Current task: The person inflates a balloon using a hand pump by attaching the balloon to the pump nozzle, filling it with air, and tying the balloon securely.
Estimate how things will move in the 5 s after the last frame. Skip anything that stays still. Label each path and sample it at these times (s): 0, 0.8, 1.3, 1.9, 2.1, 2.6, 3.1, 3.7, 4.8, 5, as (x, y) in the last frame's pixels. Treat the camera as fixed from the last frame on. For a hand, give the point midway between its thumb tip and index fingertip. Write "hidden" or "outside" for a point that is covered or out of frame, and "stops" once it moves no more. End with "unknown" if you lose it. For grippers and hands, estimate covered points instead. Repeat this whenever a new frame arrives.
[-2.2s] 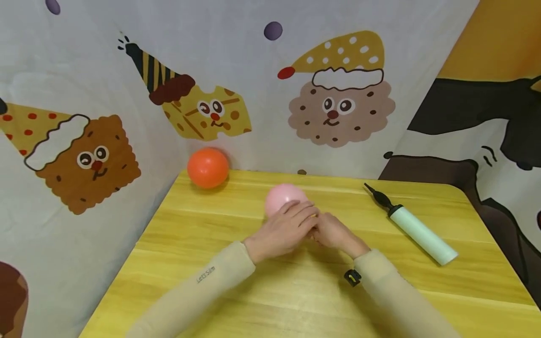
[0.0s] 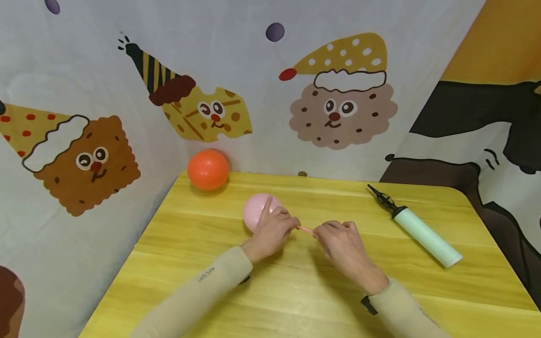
pink balloon: (263, 215) (258, 215) (267, 215) (286, 249) (273, 246) (301, 257) (296, 250) (285, 213) (293, 252) (293, 255)
left hand: (297, 227) (292, 227) (298, 225) (306, 233) (301, 228) (311, 229) (305, 206) (308, 219) (304, 224) (304, 226)
right hand: (315, 236) (322, 231) (342, 210) (344, 190) (346, 190) (329, 206) (314, 226) (308, 232) (305, 221) (304, 224)

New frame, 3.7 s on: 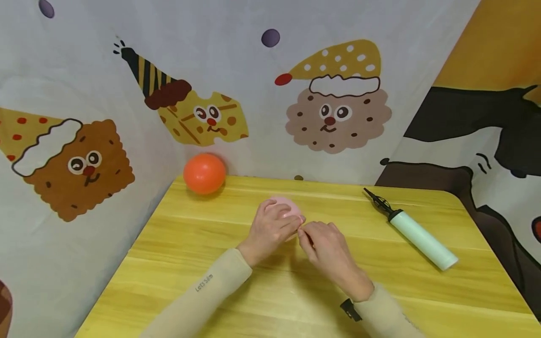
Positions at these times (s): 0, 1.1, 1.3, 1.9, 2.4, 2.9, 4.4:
pink balloon: (281, 217) (289, 257) (289, 259) (288, 261) (290, 262) (297, 264) (293, 259)
right hand: (304, 236) (301, 225) (300, 228) (301, 231) (302, 233) (306, 232) (310, 227)

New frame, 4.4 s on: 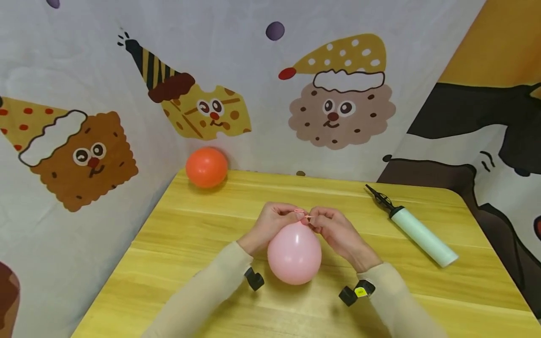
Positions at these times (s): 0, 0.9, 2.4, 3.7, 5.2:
pink balloon: (294, 253) (299, 257) (283, 271) (283, 262) (290, 242)
left hand: (305, 213) (305, 216) (310, 233) (300, 221) (300, 215)
right hand: (312, 222) (314, 216) (310, 226) (301, 229) (307, 222)

